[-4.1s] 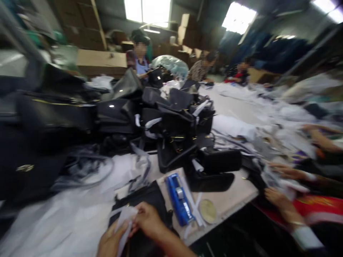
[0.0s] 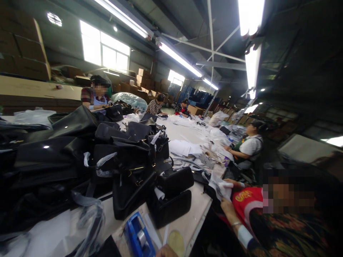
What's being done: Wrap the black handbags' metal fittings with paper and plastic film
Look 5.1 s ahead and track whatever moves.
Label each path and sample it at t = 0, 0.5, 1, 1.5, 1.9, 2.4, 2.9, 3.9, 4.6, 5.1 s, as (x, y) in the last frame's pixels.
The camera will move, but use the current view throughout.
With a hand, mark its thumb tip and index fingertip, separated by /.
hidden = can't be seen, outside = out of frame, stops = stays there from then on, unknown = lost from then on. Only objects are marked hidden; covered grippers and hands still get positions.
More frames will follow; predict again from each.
right hand: (178, 226)/(177, 221) outside outside outside outside outside outside outside outside outside

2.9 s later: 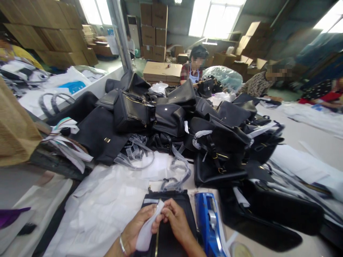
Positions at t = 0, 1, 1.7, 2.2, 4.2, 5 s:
narrow white wrapping paper: (150, 224) (153, 228) (152, 226) (162, 226) (157, 226) (154, 229)
left hand: (157, 210)/(161, 211) (152, 219)/(159, 224) (156, 221)/(161, 222) (165, 230)/(162, 221) (159, 225)/(157, 231) (157, 231)/(157, 229)
right hand: (164, 208)/(163, 211) (158, 226)/(159, 216) (153, 237)/(155, 218) (163, 227)/(164, 225) (193, 254)/outside (164, 229)/(162, 216)

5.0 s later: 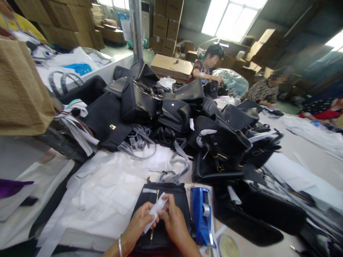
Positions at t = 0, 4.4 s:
left hand: (159, 213)/(158, 213) (166, 224)/(164, 216)
right hand: (164, 213)/(163, 202) (193, 236)/(189, 247)

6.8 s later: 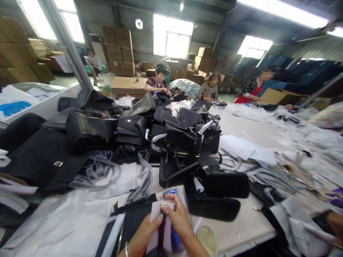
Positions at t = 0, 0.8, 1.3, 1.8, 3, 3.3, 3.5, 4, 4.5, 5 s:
wide white wrapping paper: (159, 223) (163, 224) (162, 223) (161, 223) (170, 217) (173, 216) (174, 214) (174, 223) (167, 230) (166, 231)
black strap with metal buckle: (162, 224) (161, 230) (162, 225) (159, 236) hidden hidden hidden hidden hidden hidden
left hand: (163, 214)/(169, 208) (163, 214)/(165, 204) (163, 212)/(168, 210) (163, 213)/(169, 231) (171, 221)/(172, 214) (170, 225)/(175, 219) (169, 222)/(176, 217) (176, 224)/(177, 216) (174, 219)/(169, 215) (172, 220)/(168, 215)
right hand: (163, 205)/(165, 199) (161, 203)/(163, 203) (170, 212)/(164, 207) unknown

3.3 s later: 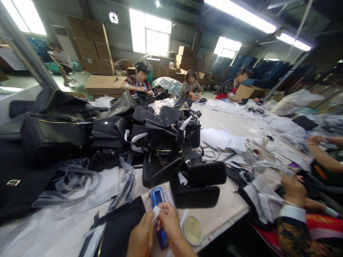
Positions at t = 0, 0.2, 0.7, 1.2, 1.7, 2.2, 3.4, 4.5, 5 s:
wide white wrapping paper: (155, 215) (156, 213) (156, 221) (148, 230) (147, 232) (146, 231) (147, 233) (138, 239) (146, 232)
left hand: (152, 224)/(157, 217) (151, 222)/(158, 215) (157, 222)/(159, 214) (155, 218)/(151, 214) (153, 219)/(150, 215) (152, 218)/(149, 214) (153, 221)/(150, 216) (146, 221)/(150, 218) (152, 222)/(150, 219)
right hand: (156, 209)/(159, 209) (159, 207)/(161, 207) (160, 210)/(162, 209) (174, 223)/(175, 231) (169, 230)/(170, 236) (173, 242)/(173, 252) (170, 238)/(167, 243) (153, 217)/(153, 210) (151, 213)/(151, 216)

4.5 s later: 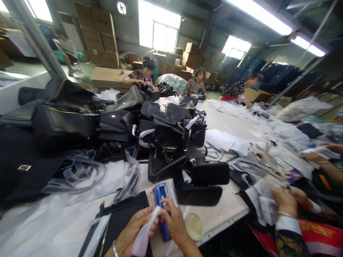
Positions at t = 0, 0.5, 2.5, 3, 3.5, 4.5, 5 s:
wide white wrapping paper: (147, 230) (155, 224) hidden hidden (160, 223) (154, 224) (155, 224)

